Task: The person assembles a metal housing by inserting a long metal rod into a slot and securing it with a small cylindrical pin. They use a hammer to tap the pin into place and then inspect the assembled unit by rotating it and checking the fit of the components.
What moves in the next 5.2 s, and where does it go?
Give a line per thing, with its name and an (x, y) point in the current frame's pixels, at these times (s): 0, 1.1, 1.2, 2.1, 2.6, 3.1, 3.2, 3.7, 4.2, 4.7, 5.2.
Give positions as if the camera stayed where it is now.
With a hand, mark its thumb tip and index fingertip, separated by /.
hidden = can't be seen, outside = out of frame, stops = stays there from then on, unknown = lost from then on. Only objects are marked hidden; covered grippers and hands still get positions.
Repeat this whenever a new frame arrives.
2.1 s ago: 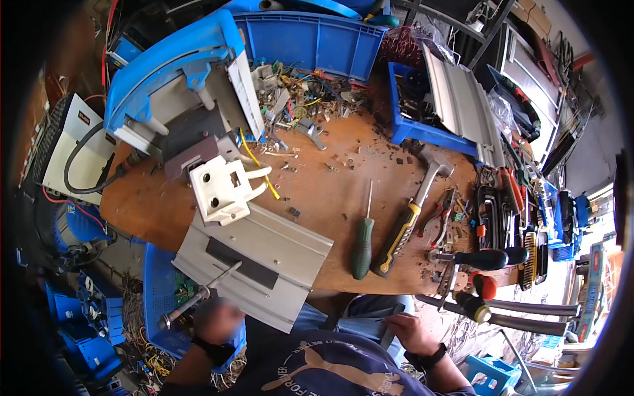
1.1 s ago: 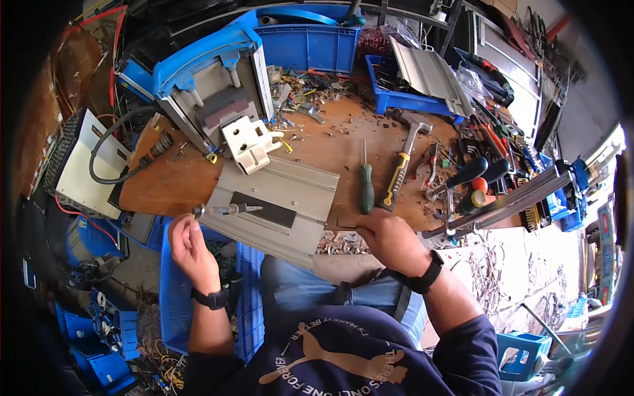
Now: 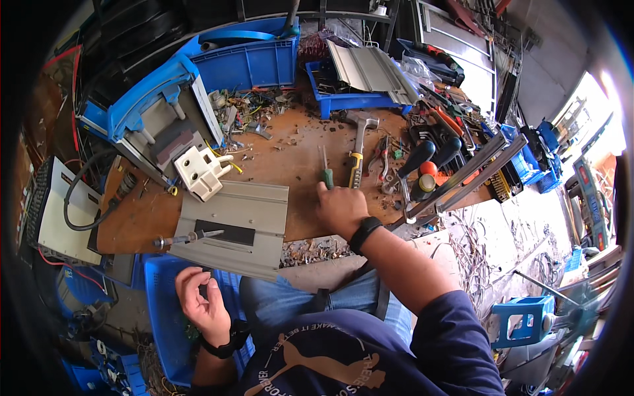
L-shaped hex key: hidden hidden hidden (311, 229) (309, 231) (312, 220) (310, 220) (305, 275) (309, 220) (303, 218) (300, 216)
green-handled screwdriver: (326, 176) (345, 173) stops
left hand: (211, 282)/(206, 276) (201, 288)/(197, 284) (201, 288)/(198, 284) (168, 232)/(167, 228) (169, 226)/(168, 225) (176, 268)/(175, 265) (200, 278)/(197, 275) (295, 284)/(294, 276) (273, 275)/(250, 247) (262, 276)/(270, 242) (260, 274)/(270, 242)
right hand: (324, 201)/(328, 194) (343, 208)/(370, 193) (343, 210)/(370, 193) (323, 228)/(319, 226) (324, 231)/(317, 230) (328, 220)/(329, 219) (326, 221)/(326, 220) (312, 276)/(308, 273) (306, 212)/(313, 224) (298, 210)/(304, 221) (295, 205)/(303, 218)

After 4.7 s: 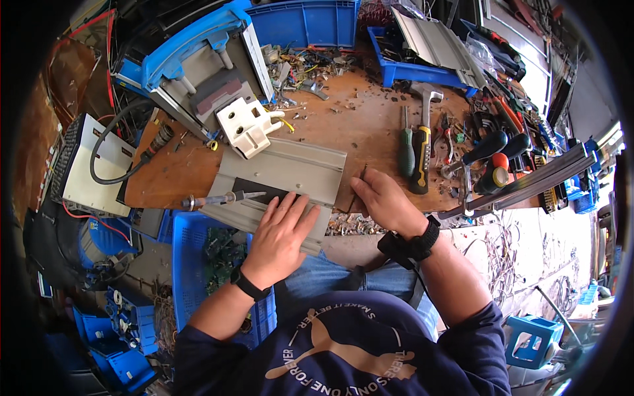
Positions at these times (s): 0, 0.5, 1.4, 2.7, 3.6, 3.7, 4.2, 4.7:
L-shaped hex key: (357, 190) (352, 187) (352, 187) hidden (338, 224) (336, 225) (345, 217) (341, 201)
left hand: (301, 246)/(316, 211) (299, 244)/(315, 211) (299, 244)/(315, 211) (304, 238)/(316, 205) (304, 239)/(314, 205) (302, 240)/(313, 206) (305, 234)/(316, 206) (275, 245)/(297, 212)
right hand: (352, 180)/(357, 193) (349, 174)/(355, 189) (349, 177)/(352, 192) (349, 206)/(344, 204) (336, 233)/(338, 226) (327, 242)/(331, 247) (340, 237)/(344, 233) (355, 191)/(352, 184)

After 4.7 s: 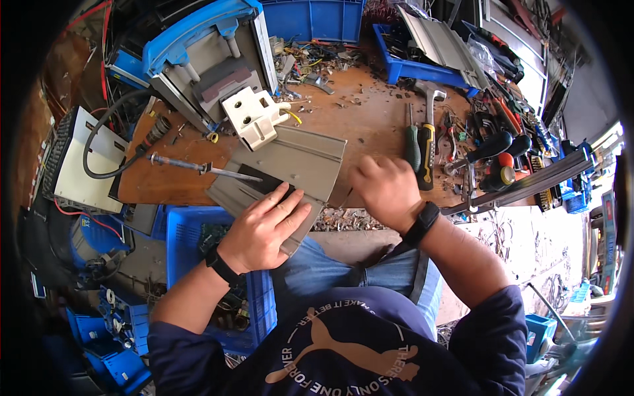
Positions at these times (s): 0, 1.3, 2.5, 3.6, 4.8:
L-shaped hex key: (348, 196) (330, 231) (365, 183) (346, 215) (342, 218)
left hand: (281, 241)/(304, 207) (292, 238)/(313, 205) (298, 240)/(317, 204) (294, 229)/(312, 193) (301, 227)/(316, 189)
right hand: (362, 186)/(359, 180) (332, 259)/(326, 242) (375, 176)/(379, 159) (348, 249)/(343, 238) (348, 258)/(327, 235)

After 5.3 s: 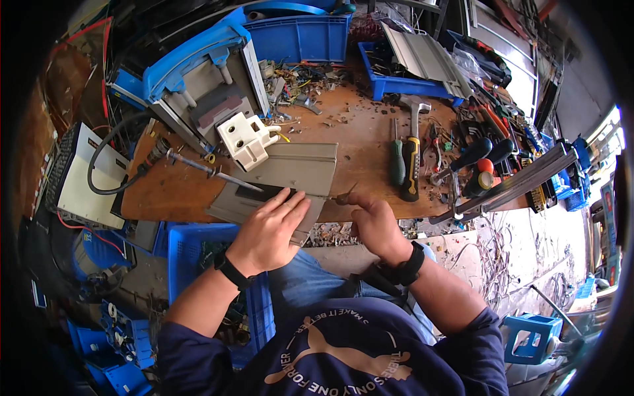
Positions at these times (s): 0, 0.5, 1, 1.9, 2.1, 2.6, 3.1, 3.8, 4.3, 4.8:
L-shaped hex key: (348, 193) (347, 206) (345, 218) (348, 217) (355, 195) (350, 215) (337, 211) (350, 184) (369, 175) (380, 138)
left hand: (291, 239)/(305, 201) (300, 244)/(311, 209) (293, 242)/(306, 207) (297, 244)/(307, 211) (295, 246)/(306, 213) (299, 242)/(309, 208) (292, 244)/(302, 209) (294, 246)/(305, 211) (315, 245)/(330, 208) (328, 255)/(330, 227)
right hand: (354, 213)/(343, 208) (319, 221)/(320, 209) (350, 237)/(335, 238) (357, 220)/(343, 234) (365, 192)/(346, 204) (329, 258)/(328, 251) (347, 201)/(328, 223) (341, 201)/(333, 205) (370, 197)/(369, 202) (375, 149)/(388, 139)

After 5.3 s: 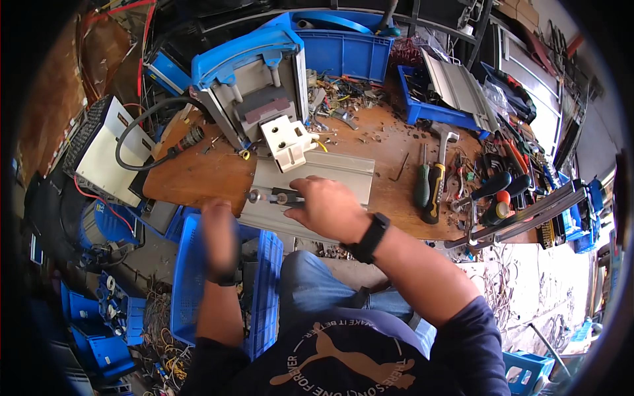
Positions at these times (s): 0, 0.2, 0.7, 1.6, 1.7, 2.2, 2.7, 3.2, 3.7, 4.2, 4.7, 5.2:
grey ribbed metal housing panel: (310, 195) (311, 194) (306, 197) (313, 207) (314, 207) (315, 205) (317, 202) (320, 204) stops
long metal rod with fittings: (277, 197) (279, 196) (302, 189) (328, 186) (353, 173) (327, 188) (315, 187) (312, 186) (340, 180) (365, 180) (329, 185) (347, 178)
left hand: (230, 202)/(229, 202) (236, 200)/(244, 210) (264, 210)/(273, 223) (269, 211)/(274, 222) (270, 212)/(275, 223) (269, 209)/(272, 220) (269, 208)/(273, 219) (274, 209)/(278, 219) (274, 209)/(280, 220) stops
right hand: (296, 211)/(301, 190) (287, 207)/(296, 198) (302, 198)/(311, 193) (324, 198)/(333, 198) (333, 192)/(337, 197) (329, 208)/(332, 203) (322, 205)/(330, 200) (313, 202)/(316, 197) (337, 203)/(341, 199) (347, 204)/(347, 202) (333, 207)/(339, 205) (339, 201)/(341, 198)

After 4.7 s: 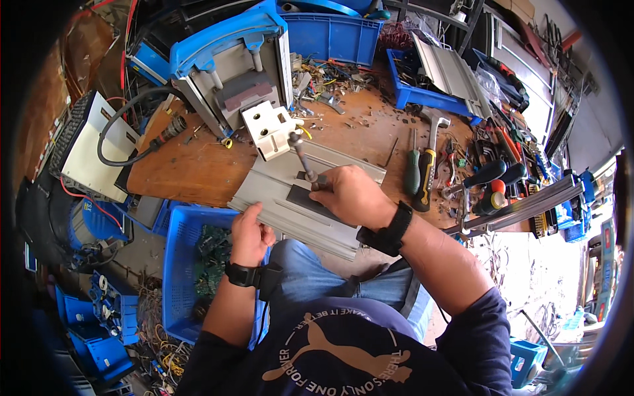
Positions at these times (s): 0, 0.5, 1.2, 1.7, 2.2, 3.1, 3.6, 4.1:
grey ribbed metal housing panel: (308, 197) (305, 195) (308, 209) (318, 207) (346, 183) (359, 166) (379, 158) (391, 153)
long metal rod with fittings: (310, 173) (331, 165) (333, 154) (359, 151) (364, 132) hidden hidden hidden
left hand: (257, 201)/(264, 211) (257, 204)/(264, 214) (271, 236)/(284, 241) (296, 231)/(313, 247) (296, 214)/(278, 171) (325, 171)/(319, 147) (339, 147)/(344, 153) (361, 148)/(358, 161)
right hand: (316, 196)/(322, 193) (322, 189)/(325, 186) (353, 221)/(361, 202) (336, 246)/(321, 230) (401, 209)/(400, 191) (392, 182)/(388, 163) (413, 170)/(408, 149) (387, 204)/(438, 163)

